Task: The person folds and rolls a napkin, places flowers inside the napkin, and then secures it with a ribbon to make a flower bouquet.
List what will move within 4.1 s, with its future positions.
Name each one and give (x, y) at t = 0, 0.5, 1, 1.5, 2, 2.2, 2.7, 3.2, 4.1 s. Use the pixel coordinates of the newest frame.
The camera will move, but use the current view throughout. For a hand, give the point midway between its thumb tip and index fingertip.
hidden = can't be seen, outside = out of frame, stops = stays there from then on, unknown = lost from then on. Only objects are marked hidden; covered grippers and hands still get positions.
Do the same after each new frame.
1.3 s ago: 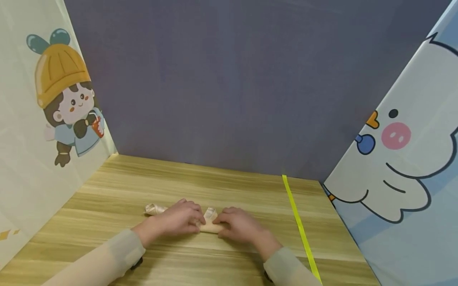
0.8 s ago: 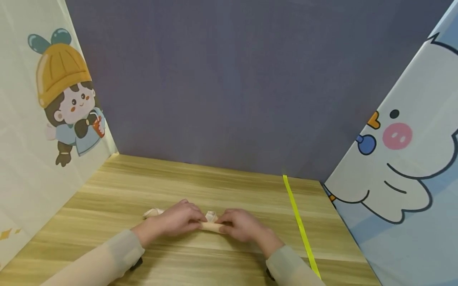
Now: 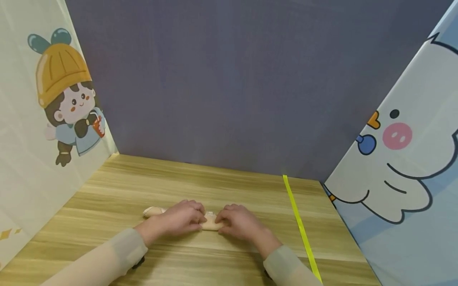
peach cloth napkin: (206, 224) (206, 223) (208, 222) (208, 222) (207, 220) (208, 219) (211, 217) (214, 218) (215, 218)
left hand: (205, 227) (206, 221) (206, 224) (205, 224) (206, 224) (206, 223) (211, 222) (215, 221) (217, 223)

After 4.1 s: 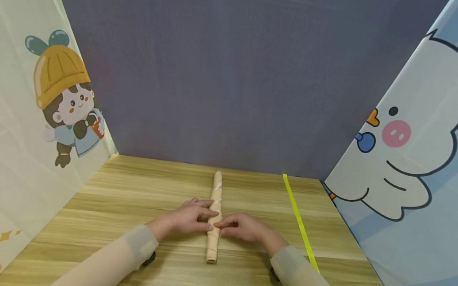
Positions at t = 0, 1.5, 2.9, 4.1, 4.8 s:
yellow ribbon: (303, 230) (303, 230) (303, 230) (302, 230) (283, 226)
right hand: (218, 232) (221, 225) (281, 209) (307, 239) (285, 228)

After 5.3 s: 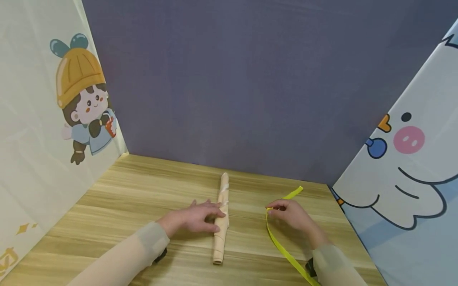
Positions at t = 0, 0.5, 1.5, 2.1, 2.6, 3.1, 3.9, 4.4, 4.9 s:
yellow ribbon: (268, 211) (254, 194) (247, 186) (246, 186) (246, 186) (246, 186) (243, 183) stops
right hand: (270, 211) (257, 190) (253, 187) (265, 228) (266, 235) (264, 233) (253, 220) (248, 204) (242, 191)

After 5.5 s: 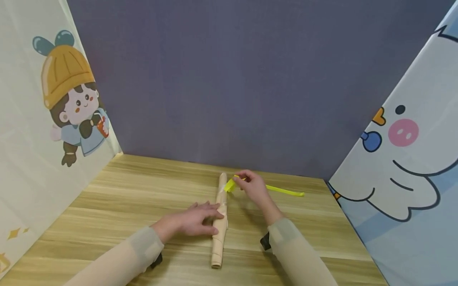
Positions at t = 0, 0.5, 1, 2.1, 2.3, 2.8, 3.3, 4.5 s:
right hand: (235, 177) (226, 160) (205, 184) (219, 190) (226, 188) (227, 184) (219, 181) (246, 194)

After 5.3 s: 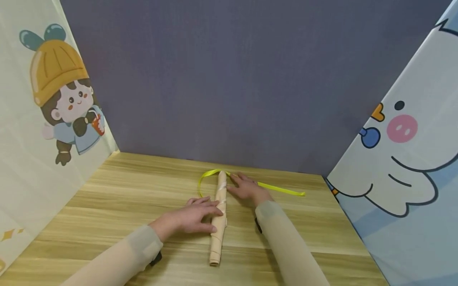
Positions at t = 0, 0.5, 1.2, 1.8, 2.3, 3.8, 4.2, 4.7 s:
yellow ribbon: (230, 174) (233, 182) (251, 187) (247, 186) (237, 177) (232, 176) (232, 177) (236, 182)
right hand: (231, 181) (232, 189) (214, 179) (208, 181) (200, 180) (232, 180) (232, 183) (232, 184)

